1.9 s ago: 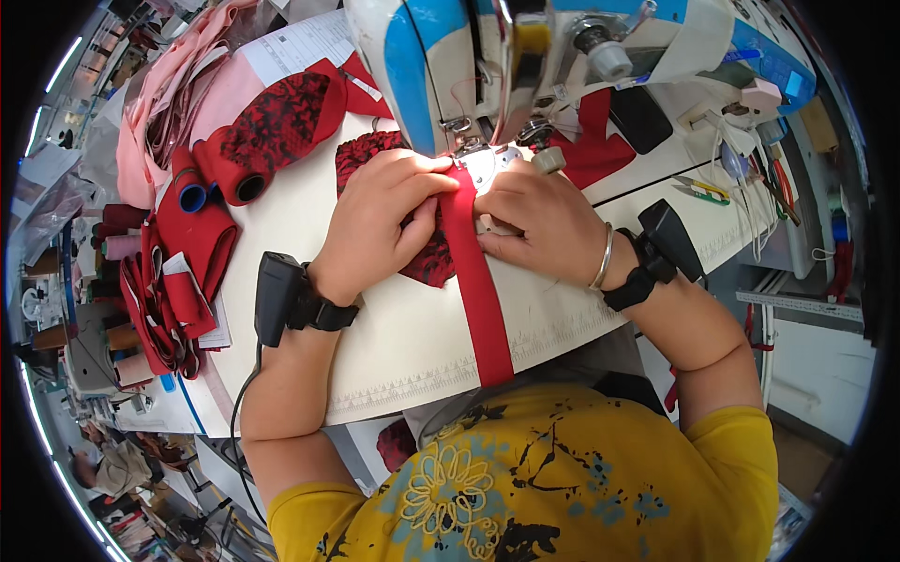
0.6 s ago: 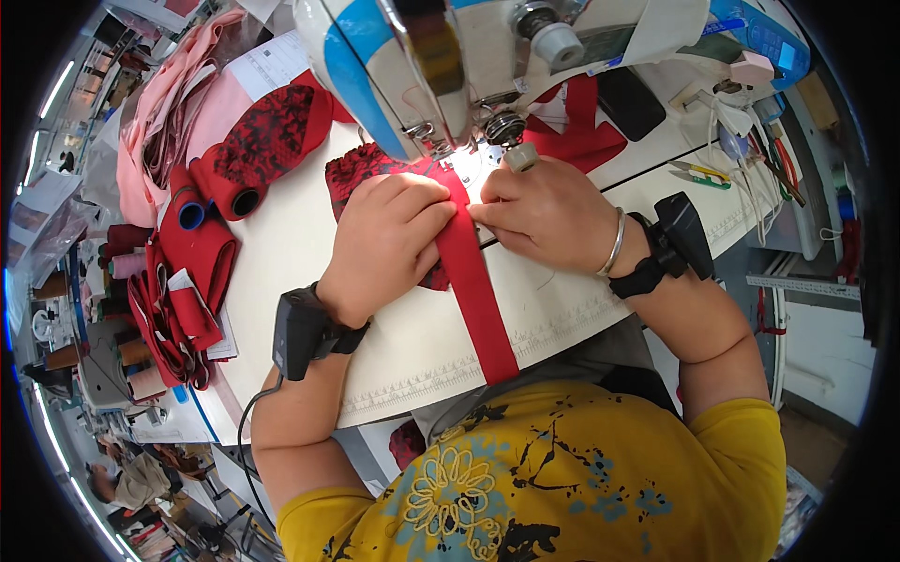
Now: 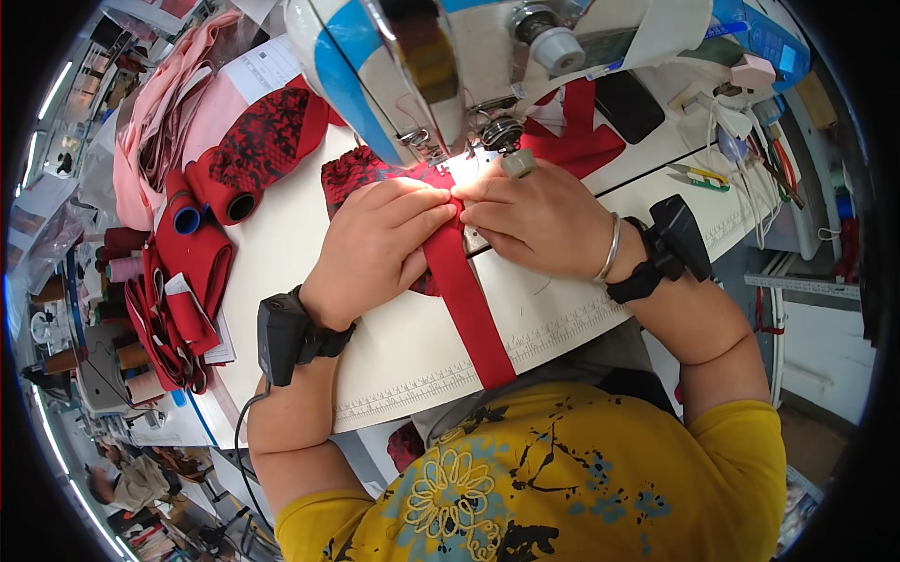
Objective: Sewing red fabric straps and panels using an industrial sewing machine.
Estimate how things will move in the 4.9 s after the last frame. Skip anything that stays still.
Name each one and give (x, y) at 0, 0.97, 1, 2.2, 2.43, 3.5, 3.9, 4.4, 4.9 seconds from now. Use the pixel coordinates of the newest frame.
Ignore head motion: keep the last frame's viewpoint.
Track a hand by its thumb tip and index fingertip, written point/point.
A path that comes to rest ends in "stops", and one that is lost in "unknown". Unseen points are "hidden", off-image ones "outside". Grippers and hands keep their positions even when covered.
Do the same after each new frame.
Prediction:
long red fabric strap: (463, 288) (460, 284) (460, 284) (442, 290) (441, 292) (422, 292) stops
left hand: (426, 238)/(447, 209) (427, 227)/(445, 185) (426, 226)/(443, 186) (413, 281)/(436, 267) (416, 282)/(437, 272) (420, 284)/(418, 269) (428, 259)/(428, 241) (425, 254)/(424, 236) (428, 258)/(433, 236)
right hand: (489, 231)/(479, 218) (488, 207)/(473, 192) (488, 207)/(473, 193) (474, 248)/(458, 234) (472, 251)/(459, 243) (468, 251)/(460, 241) (460, 245)/(460, 230) (465, 230)/(457, 218) (460, 248)/(457, 231)

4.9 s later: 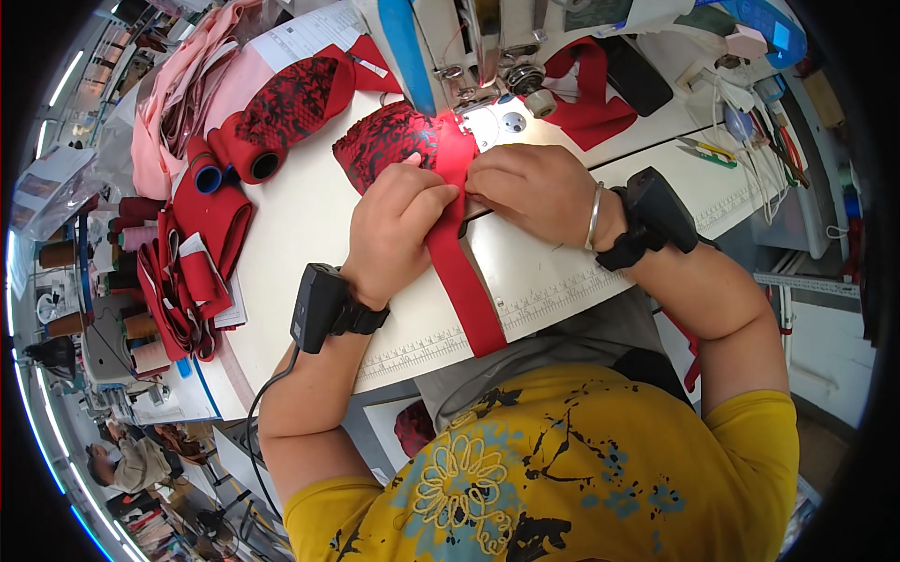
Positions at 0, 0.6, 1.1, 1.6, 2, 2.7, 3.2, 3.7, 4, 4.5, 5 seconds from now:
long red fabric strap: (444, 246) (442, 249) (444, 248) (453, 244) (451, 239) (451, 237) (455, 239) (454, 240) (465, 242) (466, 244) (479, 241)
red and black lace panel: (388, 152) (389, 152) (390, 151) (376, 145) (370, 139) (375, 138) (372, 139) (368, 144) (370, 141) (367, 143) (363, 146)
left hand: (449, 215)/(456, 189) (450, 222)/(457, 200) (454, 225)/(463, 200) (434, 210)/(457, 180) (437, 183)/(454, 162) (433, 197)/(463, 166) (450, 189)/(469, 162) (443, 179)/(467, 155) (445, 188)/(472, 158) (447, 194)/(472, 158) (454, 188)/(468, 144)
right hand: (481, 205)/(479, 187) (485, 199)/(484, 184) (484, 201)/(481, 184) (494, 213)/(483, 202) (496, 235)/(475, 217) (497, 227)/(475, 211) (493, 225)/(480, 215) (491, 223)/(478, 214) (494, 227)/(483, 215) (496, 228)/(482, 215) (502, 202)/(497, 195)

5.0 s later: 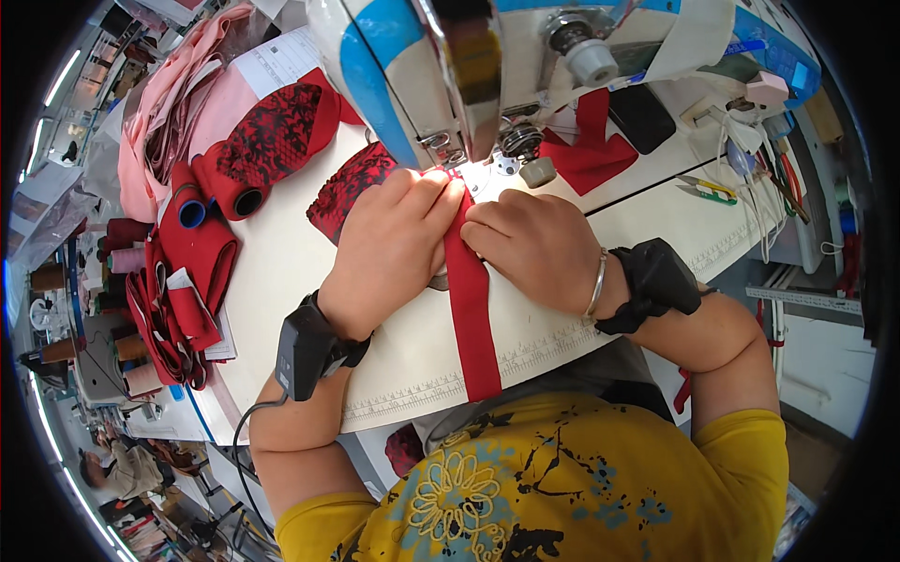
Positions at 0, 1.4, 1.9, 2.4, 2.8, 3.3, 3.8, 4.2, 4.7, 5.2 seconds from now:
long red fabric strap: (468, 289) (472, 289) (470, 286) (465, 287) (471, 285) (471, 287) (472, 287) (482, 287) (491, 287) (490, 286)
left hand: (444, 232)/(459, 187) (442, 228)/(460, 197) (438, 224)/(457, 199) (434, 230)/(460, 196) (438, 223)/(458, 188) (426, 235)/(457, 206) (429, 242)/(458, 213) (445, 246)/(468, 211) (450, 243)/(468, 220) (447, 251)/(469, 228)
right hand: (493, 249)/(488, 242) (486, 230)/(486, 221) (491, 233)/(486, 220) (493, 233)/(484, 222) (488, 217)/(481, 205) (496, 223)/(490, 212) (494, 212)/(476, 205) (494, 214)/(473, 205) (495, 217)/(488, 209) (506, 227)/(478, 219)

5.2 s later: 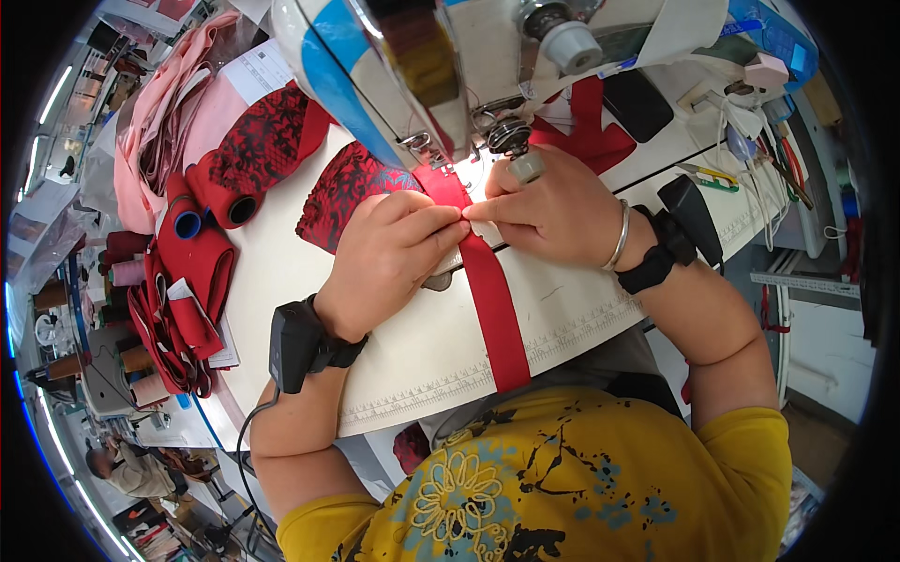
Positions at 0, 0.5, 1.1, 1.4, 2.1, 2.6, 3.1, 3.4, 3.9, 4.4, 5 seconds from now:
long red fabric strap: (488, 284) (475, 285) (470, 282) (470, 282) (471, 282) (470, 281) (469, 280) (471, 280) (484, 281) stops
right hand: (502, 223)/(473, 216) (499, 236)/(493, 222) (500, 255)/(501, 250) (500, 255)/(499, 251) (497, 251)/(496, 247) (498, 232)/(493, 221) (497, 225)/(486, 212) (504, 226)/(500, 217) (495, 223)/(482, 212) (493, 207)/(496, 192) (486, 201)/(489, 183)

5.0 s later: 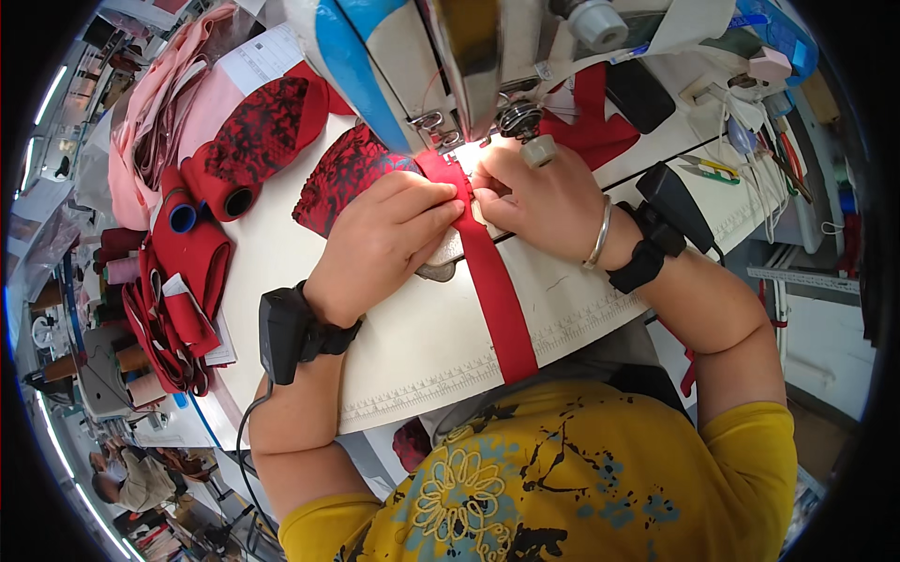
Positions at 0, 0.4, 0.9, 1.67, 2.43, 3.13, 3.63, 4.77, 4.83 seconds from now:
red and black lace panel: (347, 177) (347, 177) (346, 177) (338, 177) (337, 175) (335, 175) (331, 172) stops
left hand: (440, 232)/(459, 204) (437, 233)/(458, 207) (437, 234)/(461, 206) (440, 217)/(455, 186) (436, 224)/(456, 185) (436, 213)/(454, 174) (430, 213)/(447, 178) (423, 211)/(442, 176) (423, 210)/(442, 175)
right hand: (487, 191)/(491, 173) (483, 190)/(489, 171) (499, 208)/(499, 199) (493, 218)/(486, 207) (494, 217)/(490, 207) (497, 206)/(475, 190) (496, 196)/(474, 179) (508, 192)/(463, 178) (508, 192)/(461, 177)

